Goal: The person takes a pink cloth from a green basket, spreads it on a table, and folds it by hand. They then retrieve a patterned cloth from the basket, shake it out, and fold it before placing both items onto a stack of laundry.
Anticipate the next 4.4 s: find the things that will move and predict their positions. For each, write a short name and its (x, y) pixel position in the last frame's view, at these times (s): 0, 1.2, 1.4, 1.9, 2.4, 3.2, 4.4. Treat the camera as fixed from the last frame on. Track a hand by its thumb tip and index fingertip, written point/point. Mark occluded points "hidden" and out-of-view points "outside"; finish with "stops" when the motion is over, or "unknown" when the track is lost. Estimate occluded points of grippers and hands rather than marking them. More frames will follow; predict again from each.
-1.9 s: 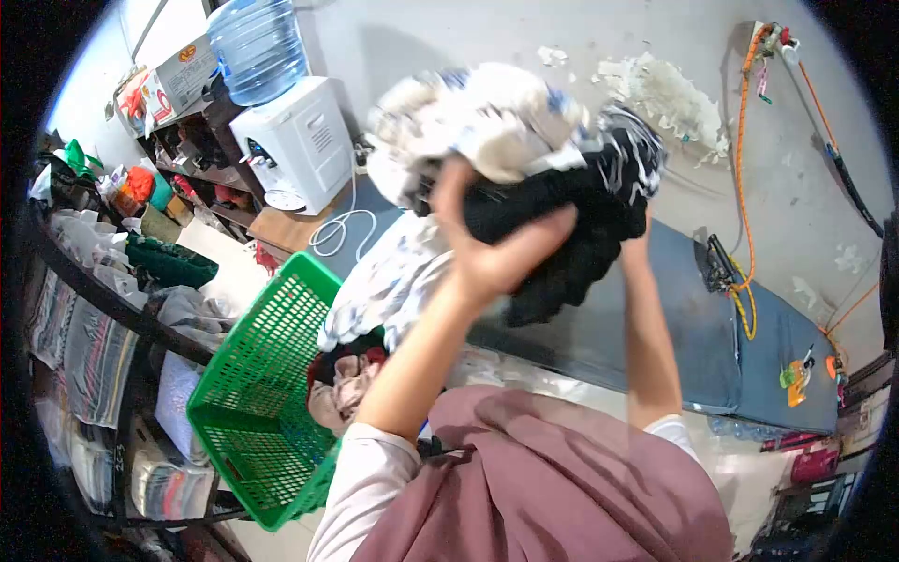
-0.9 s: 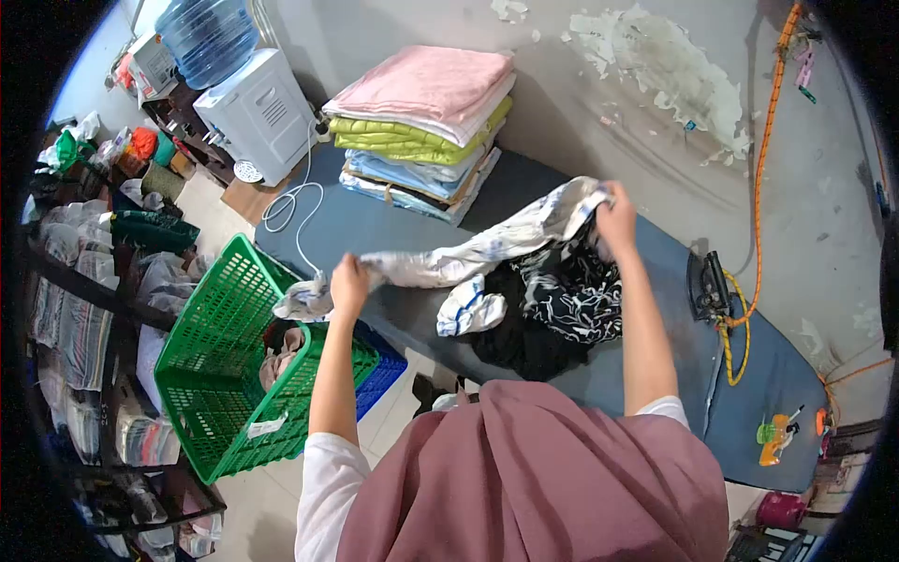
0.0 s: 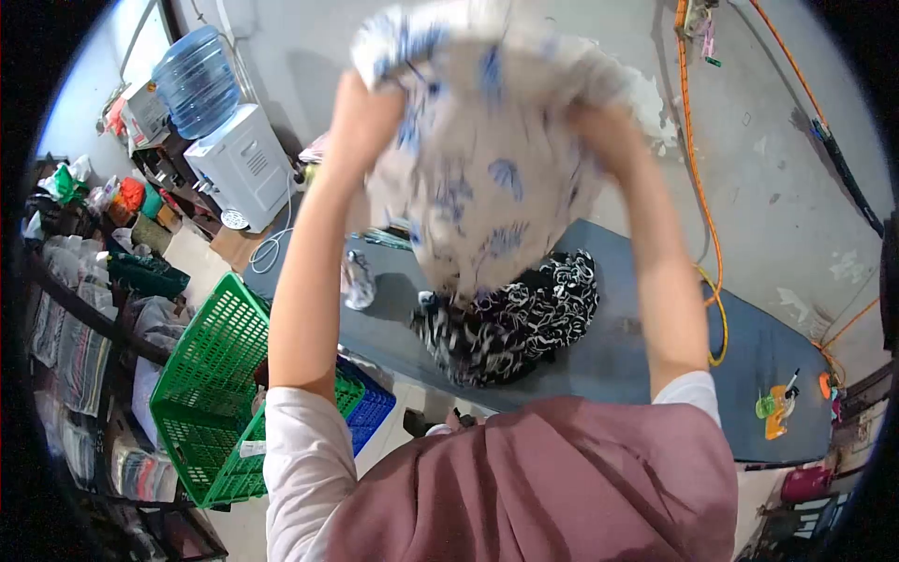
white pants with blue floral print: (478, 155) (470, 296) (475, 324) (463, 313) (420, 329) outside outside
left hand: (388, 85)/(396, 65) (406, 265)/(417, 273) (412, 313)/(405, 318) (452, 287)/(446, 278) (323, 348)/(296, 343) unknown
right hand: (569, 96)/(565, 78) (557, 306)/(557, 308) (573, 333)/(579, 338) (505, 293)/(503, 277) (444, 390)/(435, 375) outside outside/(274, 557)

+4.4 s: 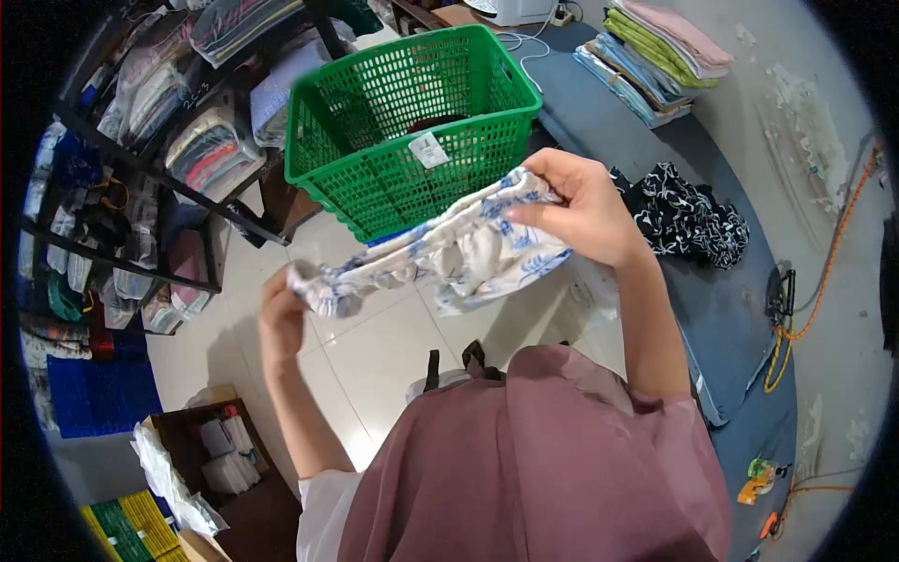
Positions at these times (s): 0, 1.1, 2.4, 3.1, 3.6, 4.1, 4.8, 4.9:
white pants with blue floral print: (449, 253) (496, 215) (668, 376) (816, 328) (700, 210) (703, 220) (712, 227) (716, 228)
left hand: (306, 287)/(313, 275) (451, 168)/(456, 154) (687, 372)/(692, 365) (822, 274)/(828, 262) (578, 132)/(569, 131) (669, 181)/(668, 161) (694, 255)/(705, 228) (689, 253)/(700, 230)
right hand: (516, 217)/(514, 190) (573, 249)/(563, 241) (686, 422)/(685, 410) (844, 368)/(846, 363) (704, 238)/(718, 235) (735, 321)/(743, 336) (740, 318)/(744, 325) (754, 321)/(757, 327)

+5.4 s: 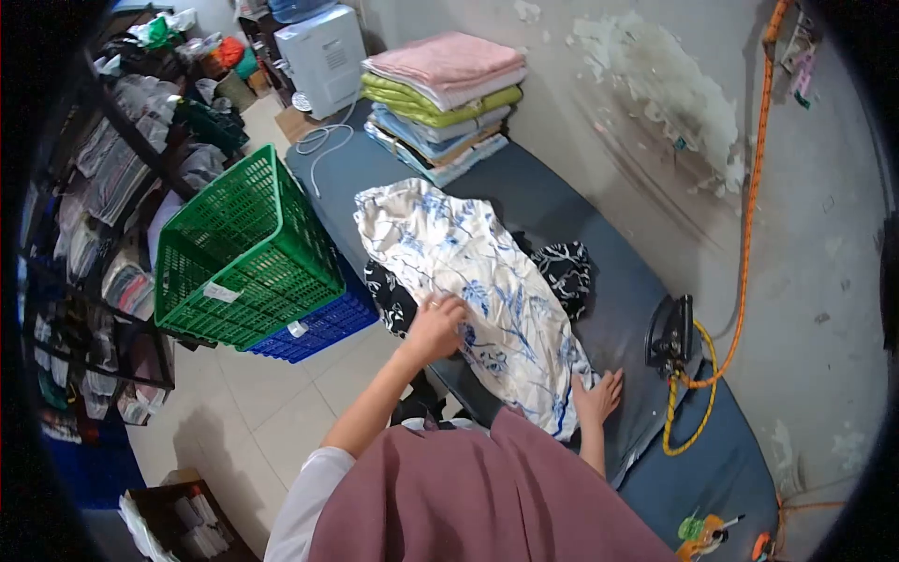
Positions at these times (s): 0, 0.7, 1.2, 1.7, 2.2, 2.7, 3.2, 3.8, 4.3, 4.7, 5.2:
white pants with blue floral print: (478, 292) (462, 268) (414, 233) (420, 251) (387, 165) (545, 261) (562, 103) (494, 331) (492, 322) (525, 282) (520, 287)
left hand: (458, 335)/(465, 318) (492, 337)/(489, 318) (448, 279)/(481, 289) (402, 291)/(436, 288) (293, 166)/(311, 162) (408, 34)/(386, 22) (429, 131)/(443, 84) (396, 368)/(415, 350) (415, 324)/(425, 312) (484, 286)/(466, 256) (472, 292)/(466, 301)
right hand: (580, 378)/(606, 373) (575, 387)/(594, 379) (480, 147)/(473, 145) (483, 265)/(495, 255) (545, 99)/(544, 91) (686, 70)/(690, 50) (724, 197)/(733, 142) (568, 427)/(573, 416) (598, 363)/(598, 358) (564, 315)/(583, 309) (559, 334)/(559, 338)

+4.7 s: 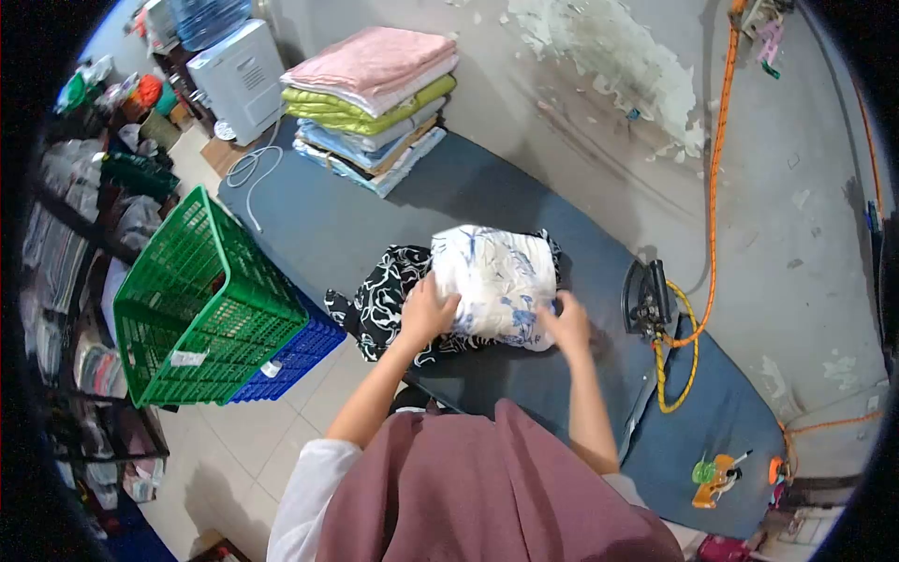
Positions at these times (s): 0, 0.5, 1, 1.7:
white pants with blue floral print: (494, 284) (490, 288) (453, 213) (344, 18)
left hand: (454, 297)/(429, 269) (444, 307)/(439, 315) (384, 223)/(407, 232) (301, 36)/(308, 36)
right hand: (541, 309)/(558, 297) (539, 327)/(539, 329) (556, 157)/(554, 151) (404, 29)/(412, 23)

